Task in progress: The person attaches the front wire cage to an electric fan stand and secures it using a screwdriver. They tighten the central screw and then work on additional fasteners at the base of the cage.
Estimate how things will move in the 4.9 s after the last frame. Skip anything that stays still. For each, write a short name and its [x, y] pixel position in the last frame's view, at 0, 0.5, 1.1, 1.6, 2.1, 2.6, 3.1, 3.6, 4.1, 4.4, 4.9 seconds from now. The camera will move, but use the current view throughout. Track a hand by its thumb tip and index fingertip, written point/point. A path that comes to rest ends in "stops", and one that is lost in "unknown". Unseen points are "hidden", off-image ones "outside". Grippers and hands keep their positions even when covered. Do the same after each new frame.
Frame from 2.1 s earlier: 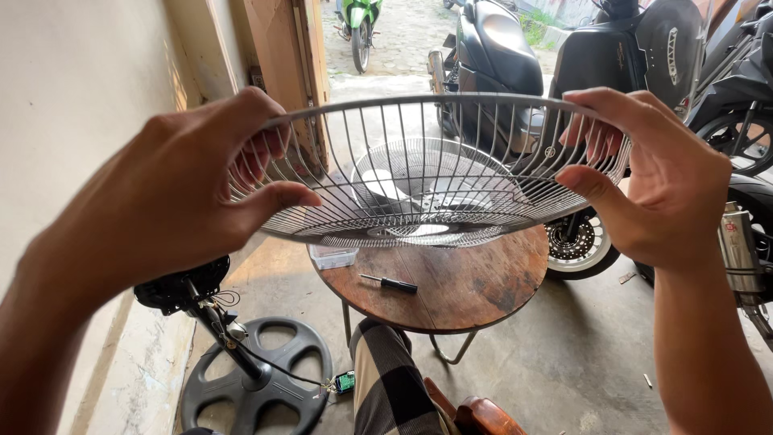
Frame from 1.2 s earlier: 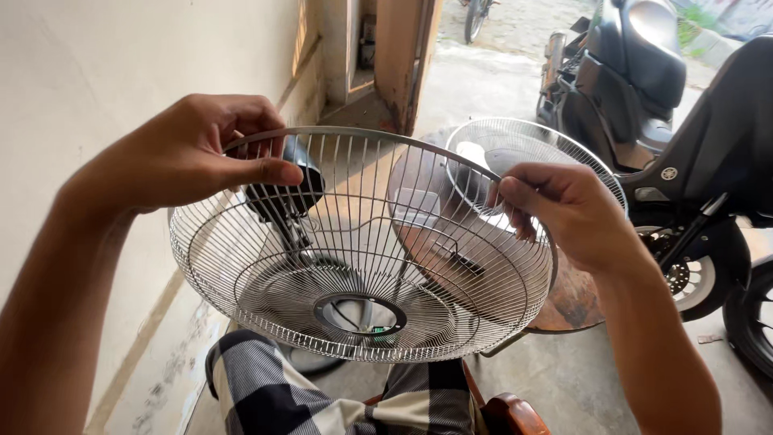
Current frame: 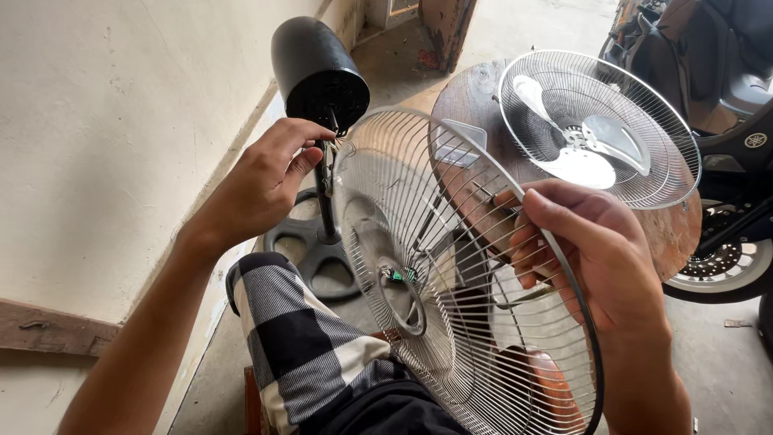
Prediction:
round wire fan cage with open center ring: [453, 278] [437, 268] [366, 178] [336, 167] [329, 147] [328, 136] [321, 147] [318, 152] [313, 156] [318, 158] [314, 145]
left hand: [317, 156]/[330, 136] [332, 211]/[349, 200] [304, 224]/[295, 173] [211, 149]/[218, 117] [191, 95]/[191, 74] [185, 86]/[181, 75] [180, 113]/[172, 109] [182, 120]/[165, 113] [188, 126]/[152, 106] [201, 136]/[157, 116] [175, 115]/[173, 122]
right hand: [543, 198]/[517, 197] [480, 148]/[459, 147] [379, 103]/[374, 90] [373, 81]/[369, 63] [417, 86]/[447, 58] [445, 65]/[444, 58] [435, 74]/[437, 66] [429, 88]/[436, 78] [421, 94]/[433, 68] [426, 89]/[436, 66] [429, 49]/[421, 43]

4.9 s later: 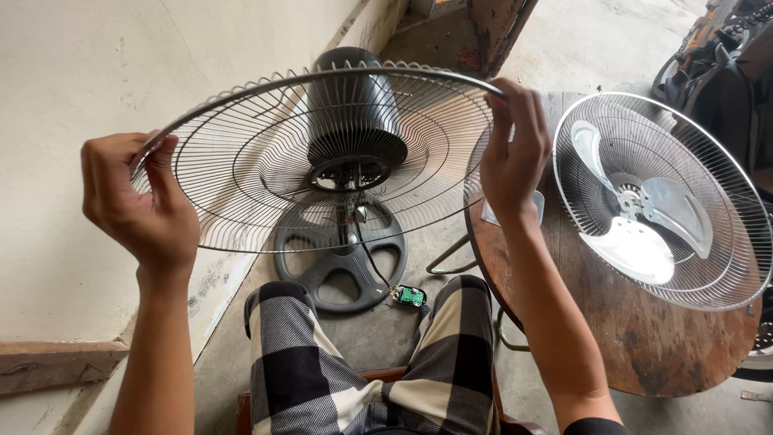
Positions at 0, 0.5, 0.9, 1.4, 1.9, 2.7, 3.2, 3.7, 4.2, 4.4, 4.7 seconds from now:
round wire fan cage with open center ring: [332, 163] [319, 151] [320, 166] [322, 163] [317, 159] [310, 188] stops
small metal screw: hidden hidden hidden hidden hidden hidden hidden hidden [527, 204] [520, 207] [452, 220]
left hand: [163, 145]/[161, 152] [151, 141]/[146, 151] [171, 146]/[151, 133] [217, 173]/[171, 157] [388, 210]/[384, 187] [483, 237]/[489, 221] [505, 237]/[506, 225] [506, 238]/[504, 228] [493, 236]/[492, 229] [466, 232]/[464, 227] [383, 223]/[380, 222]
right hand: [497, 95]/[489, 85] [485, 86]/[477, 71] [458, 98]/[456, 83] [457, 117]/[473, 90] [505, 165]/[528, 136] [545, 242]/[545, 233] [529, 228]/[522, 213] [513, 230]/[503, 225] [530, 211]/[539, 209] [524, 217]/[529, 208] [460, 235]/[458, 219]

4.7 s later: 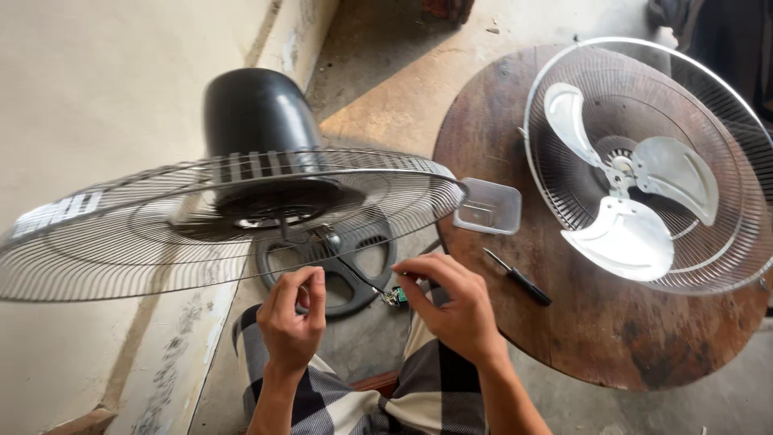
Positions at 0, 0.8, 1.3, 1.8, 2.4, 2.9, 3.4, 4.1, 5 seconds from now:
round wire fan cage with open center ring: [236, 221] [267, 251] [265, 228] [247, 219] [247, 212] [258, 183] [262, 179] [267, 183] [263, 190]
small metal screw: [393, 268] [338, 241] [308, 226] [309, 236] [318, 227] [313, 218] [301, 213] [307, 201] [305, 199]
left hand: [321, 273]/[317, 272] [251, 245]/[258, 245] [257, 233]/[225, 248] [247, 230]/[217, 235] [253, 215]/[215, 193] [284, 210]/[247, 175] [283, 212]/[247, 172] [288, 215]/[253, 177] [267, 209]/[252, 183]
right hand: [404, 283]/[399, 267] [307, 252]/[305, 238] [314, 233]/[313, 222] [317, 240]/[317, 228] [327, 233]/[324, 219] [320, 219]/[320, 213] [309, 212]/[309, 205] [310, 202]/[319, 199] [310, 198]/[321, 195]

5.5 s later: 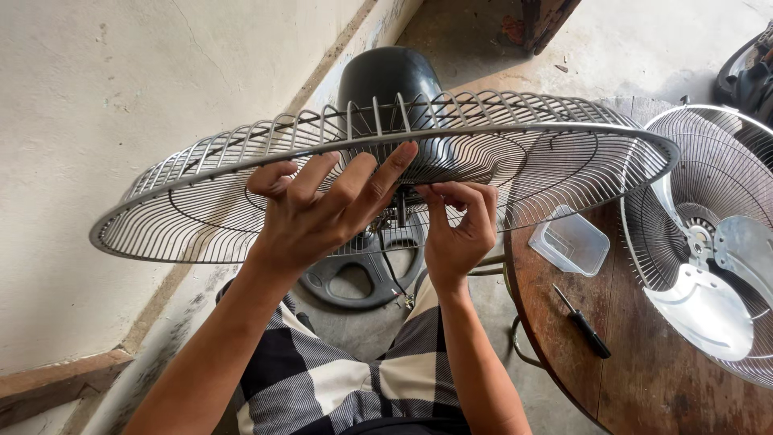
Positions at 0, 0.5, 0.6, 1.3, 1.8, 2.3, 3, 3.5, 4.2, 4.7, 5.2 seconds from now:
round wire fan cage with open center ring: [380, 179] [377, 177] [381, 179] [381, 174] [383, 168] [389, 166] [382, 154] [381, 149] [365, 148] [374, 172] [367, 167]
black-handled screwdriver: [582, 321] [582, 321] [582, 321] [582, 321] [582, 321] [582, 321] [582, 321] [582, 321] [582, 321] [582, 321] [557, 321]
left hand: [379, 189]/[405, 160] [387, 185]/[411, 157] [383, 191]/[408, 158] [392, 186]/[413, 152] [393, 190]/[406, 146] [400, 185]/[427, 171] [387, 192]/[416, 156] [389, 195]/[414, 154] [381, 183]/[409, 150] [375, 186]/[404, 157] [365, 187]/[397, 157]
right hand: [425, 186]/[437, 185] [423, 187]/[436, 185] [424, 188]/[439, 186] [426, 184]/[441, 183] [425, 183]/[439, 180] [429, 179]/[439, 179] [420, 178]/[434, 174] [421, 179]/[434, 175] [454, 239]/[464, 227] [547, 325]/[565, 311] [558, 330]/[570, 313]

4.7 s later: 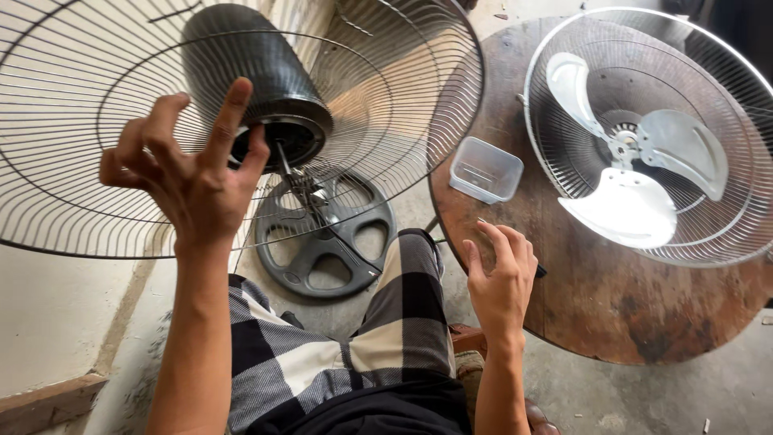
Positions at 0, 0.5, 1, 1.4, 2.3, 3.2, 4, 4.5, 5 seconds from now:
round wire fan cage with open center ring: [230, 121] [232, 128] [197, 128] [162, 114] [147, 91] [141, 78] stops
black-handled screwdriver: [539, 269] [494, 240] [442, 227] [351, 194] [325, 174] [321, 179] [331, 189] [326, 189] [323, 192]
left hand: [248, 138]/[233, 93] [239, 142]/[229, 95] [247, 141]/[228, 100] [254, 136]/[229, 90] [253, 137]/[235, 93] [256, 138]/[227, 90] [263, 146]/[245, 138] [283, 142]/[294, 142] [279, 144]/[293, 150]
right hand: [468, 244]/[482, 225] [501, 253]/[509, 233] [440, 242]/[444, 221] [335, 205]/[338, 180] [298, 176]/[301, 148] [299, 179]/[299, 161] [322, 169]/[306, 160] [322, 170]/[313, 170] [302, 212]/[310, 198]

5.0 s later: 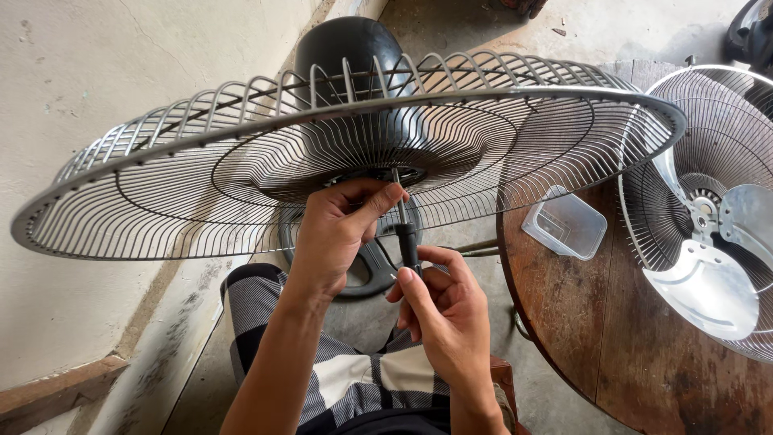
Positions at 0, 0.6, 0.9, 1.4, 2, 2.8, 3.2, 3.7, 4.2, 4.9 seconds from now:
black-handled screwdriver: [406, 234] [408, 245] [403, 244] [402, 246] [399, 244] [404, 245] [408, 238] [416, 276] [409, 272] [397, 255]
left hand: [395, 193]/[404, 199] [395, 235]/[409, 222] [393, 234]/[401, 220] [396, 232]/[407, 223] [397, 234]/[401, 223] [401, 238]/[413, 224] [371, 210]/[387, 210] [364, 196]/[372, 195] [381, 222]/[395, 216] [389, 230]/[398, 225]
right hand: [406, 272]/[409, 252] [426, 272]/[405, 261] [410, 286]/[406, 271] [414, 290]/[396, 287] [403, 301]/[410, 315] [428, 292]/[402, 310] [420, 291]/[403, 306] [425, 304]/[400, 327] [437, 307]/[408, 329] [420, 287]/[390, 318]

